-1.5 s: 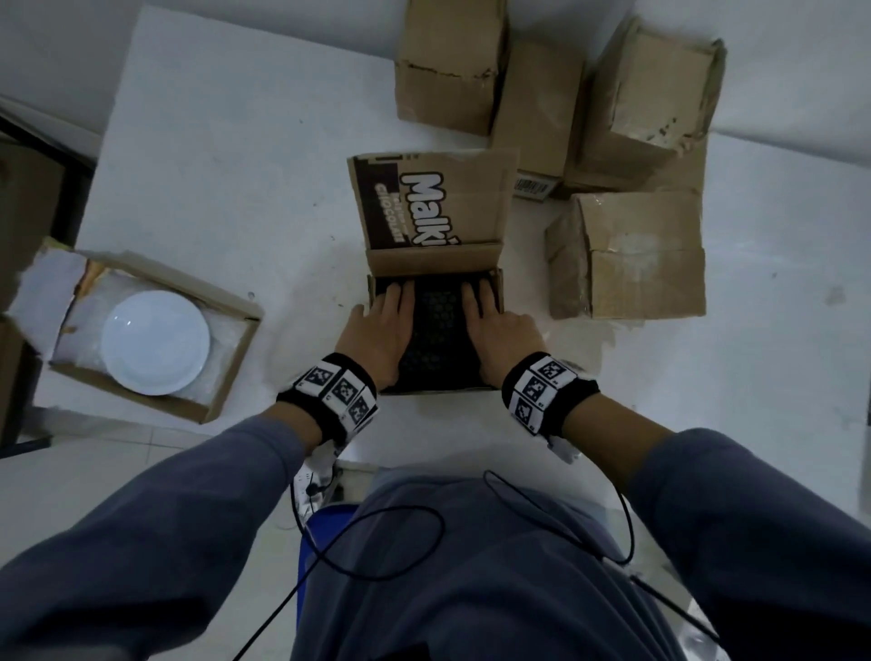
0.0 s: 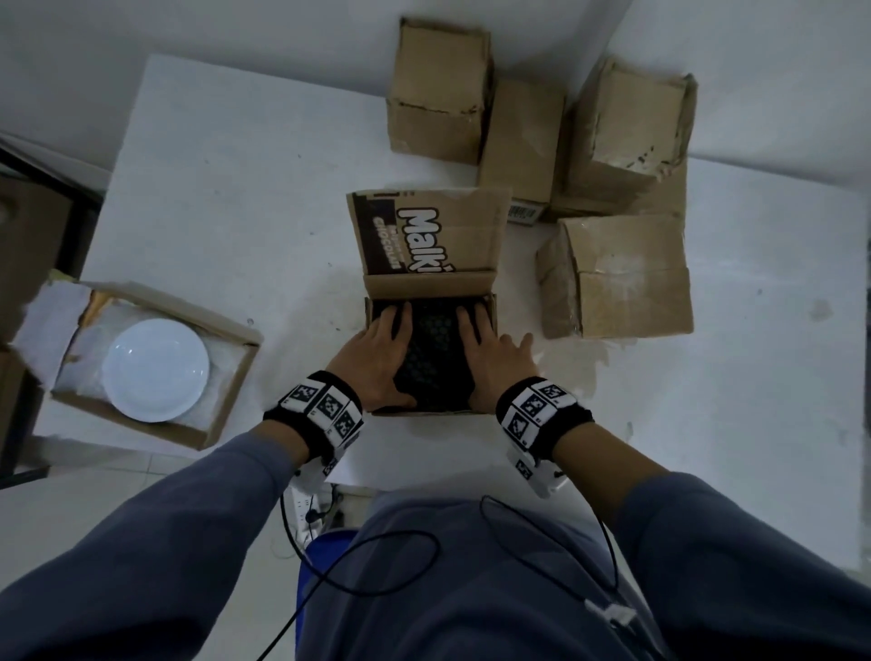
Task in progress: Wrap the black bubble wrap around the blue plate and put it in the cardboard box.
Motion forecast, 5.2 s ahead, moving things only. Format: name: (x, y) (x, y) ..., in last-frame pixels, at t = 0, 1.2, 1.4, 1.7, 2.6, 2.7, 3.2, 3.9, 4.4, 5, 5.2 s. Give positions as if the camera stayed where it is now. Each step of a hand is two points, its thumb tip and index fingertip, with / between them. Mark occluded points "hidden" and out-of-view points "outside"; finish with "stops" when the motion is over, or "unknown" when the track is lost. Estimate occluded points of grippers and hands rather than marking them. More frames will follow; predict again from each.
brown Malkist cardboard box with white label: (431, 348) (415, 341) (416, 339) (415, 340) (417, 341) (417, 341) (416, 344) (415, 341) (419, 348) (415, 356) (414, 357)
black bubble wrap bundle: (433, 354) (407, 338) (406, 337) (400, 340) (402, 344) (402, 346) (398, 346) (404, 367) (419, 444) (419, 444) hidden
left hand: (418, 403)/(406, 303) (449, 387)/(403, 313) (441, 392)/(403, 307) (390, 392)/(403, 310) (387, 381)/(410, 306) (390, 382)/(406, 311) (400, 379)/(400, 312) (407, 394)/(386, 311) (382, 387)/(378, 361) (361, 391)/(377, 387) (341, 376)/(378, 372)
right hand: (469, 401)/(466, 311) (445, 356)/(420, 301) (443, 351)/(411, 288) (447, 349)/(412, 287) (443, 330)/(417, 288) (444, 331)/(416, 289) (443, 335)/(406, 293) (447, 348)/(402, 294) (496, 367)/(523, 378) (477, 375)/(472, 353) (465, 394)/(464, 357)

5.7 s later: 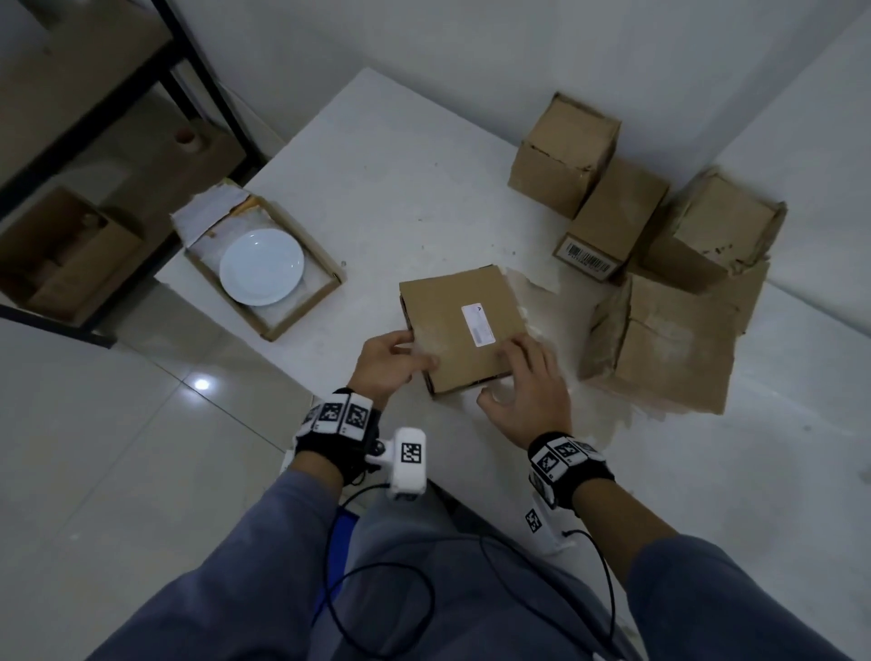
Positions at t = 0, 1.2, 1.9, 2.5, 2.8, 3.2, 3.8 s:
left hand: (439, 362)/(426, 340) (400, 324)/(400, 347) (391, 342)/(388, 353) (403, 339)/(410, 352) (404, 344)/(403, 347) (413, 351)/(413, 339) (433, 351)/(445, 355)
right hand: (483, 392)/(500, 352) (472, 356)/(506, 349) (425, 350)/(454, 305) (426, 348)/(455, 307) (426, 350)/(455, 309) (428, 345)/(456, 308) (441, 353)/(453, 306)

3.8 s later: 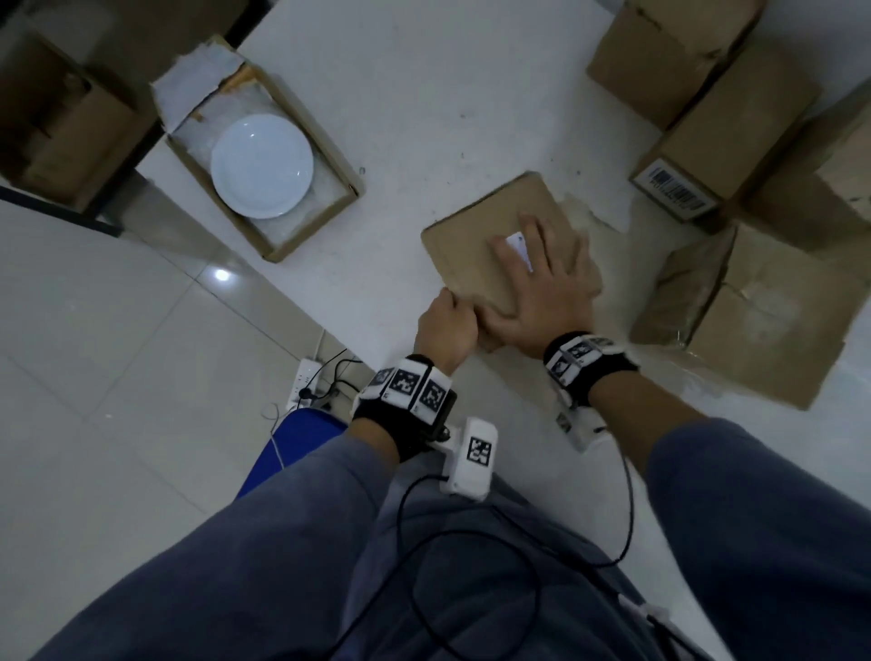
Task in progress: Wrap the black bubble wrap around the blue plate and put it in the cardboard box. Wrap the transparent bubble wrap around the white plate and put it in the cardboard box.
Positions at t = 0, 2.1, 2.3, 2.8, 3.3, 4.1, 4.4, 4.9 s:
brown Malkist cardboard box with white label: (508, 259) (600, 129) stops
shallow cardboard box with white-lined lid: (261, 162) hidden hidden hidden hidden (510, 290) stops
white plate: (261, 165) hidden hidden hidden hidden (516, 299) stops

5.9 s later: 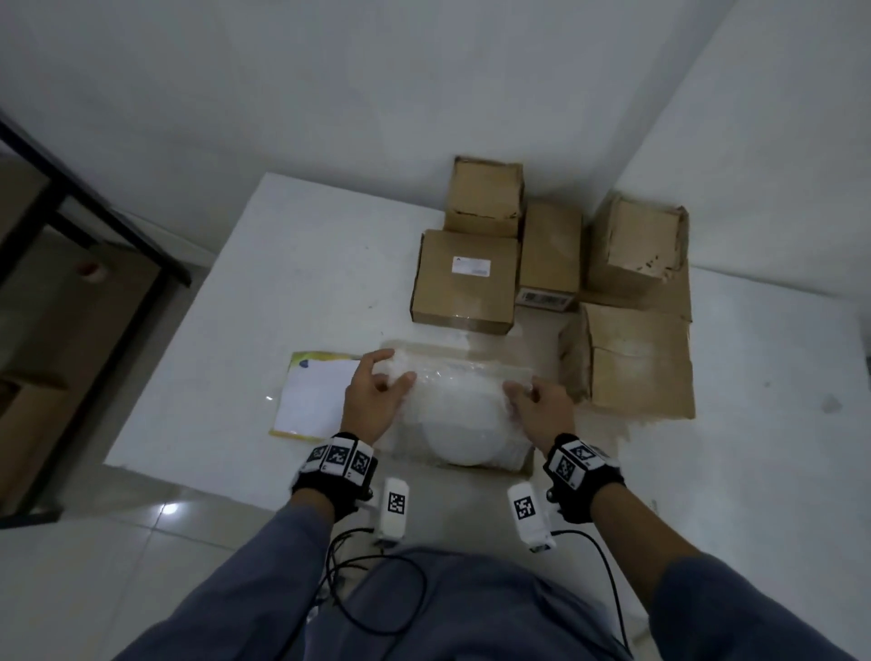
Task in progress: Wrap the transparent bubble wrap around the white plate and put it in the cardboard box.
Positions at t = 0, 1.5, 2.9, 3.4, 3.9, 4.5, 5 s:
transparent bubble wrap: (456, 406) (464, 350) (473, 404) (467, 410) (468, 415) stops
left hand: (415, 373)/(394, 353) (410, 341)/(413, 340) (447, 442)/(461, 391) (417, 440)/(442, 377) (431, 434)/(445, 375) (429, 435)/(451, 371) (441, 441)/(461, 377)
right hand: (512, 382)/(523, 404) (515, 367)/(542, 358) (504, 417)/(505, 380) (487, 461)/(504, 392) (494, 462)/(498, 383) (487, 459)/(492, 374) (480, 447)/(495, 373)

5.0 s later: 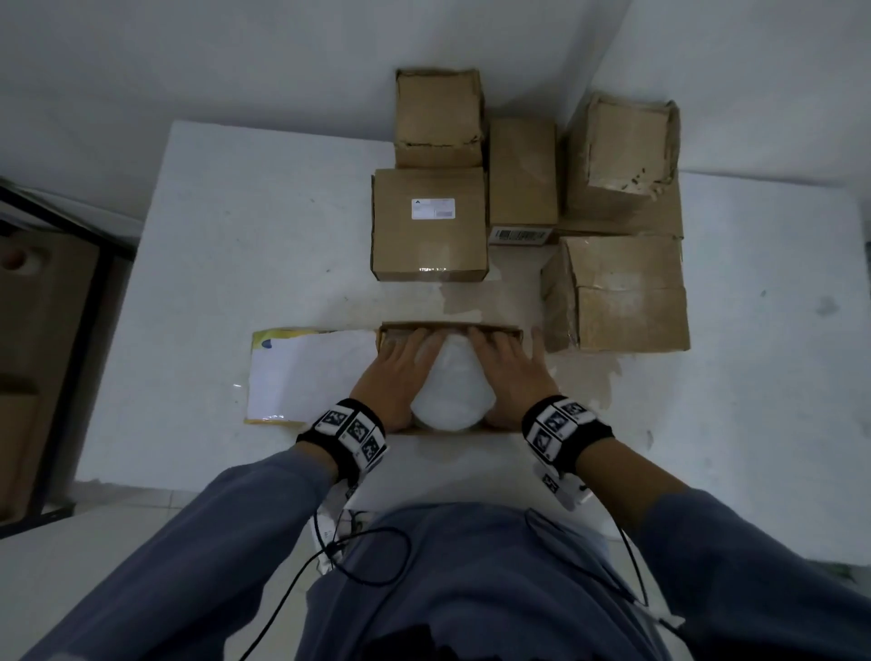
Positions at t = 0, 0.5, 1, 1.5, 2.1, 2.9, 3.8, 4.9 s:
shallow cardboard box with white-lined lid: (449, 377) (449, 377) (449, 377) (449, 377) (442, 379) (420, 379) (439, 375) (462, 381)
transparent bubble wrap: (452, 379) (450, 380) (449, 379) (448, 380) (444, 379) (425, 371) hidden hidden
left hand: (426, 406)/(439, 337) (421, 423)/(426, 358) (425, 420)/(411, 363) (409, 419)/(400, 356) (353, 412)/(341, 449) (353, 414)/(345, 393) (414, 444)/(415, 355) (473, 449)/(473, 356)
right hand: (468, 407)/(475, 327) (481, 413)/(480, 345) (485, 412)/(493, 349) (505, 417)/(503, 365) (495, 414)/(503, 384) (421, 431)/(410, 382) (489, 402)/(497, 415) (534, 377)/(529, 381)

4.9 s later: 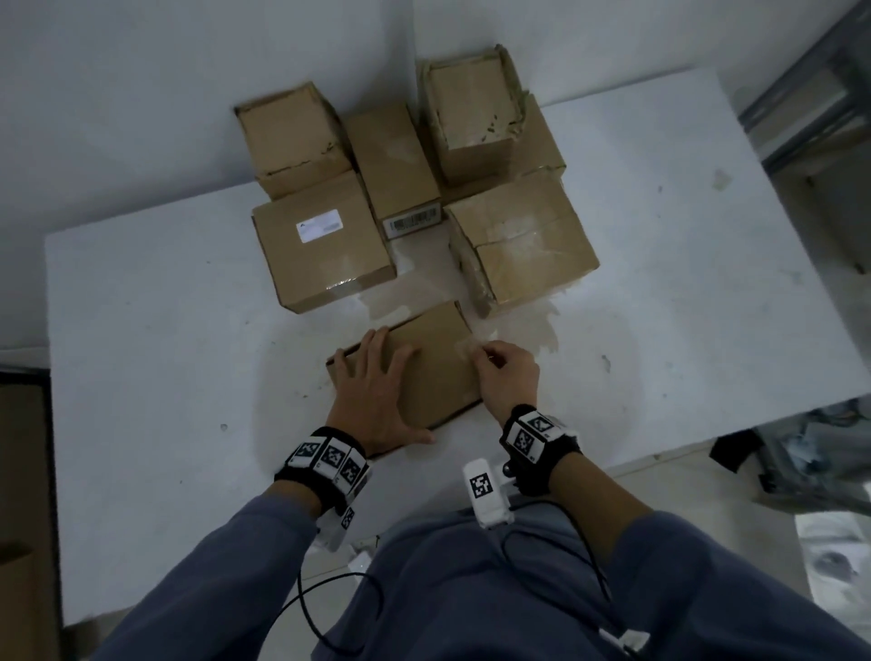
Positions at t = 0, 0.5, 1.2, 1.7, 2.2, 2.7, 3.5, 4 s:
left hand: (438, 438)/(410, 349) (465, 420)/(466, 319) (462, 416)/(466, 323) (475, 416)/(468, 331) (475, 419)/(478, 340) (476, 416)/(472, 336) (467, 427)/(458, 339) (410, 448)/(397, 344)

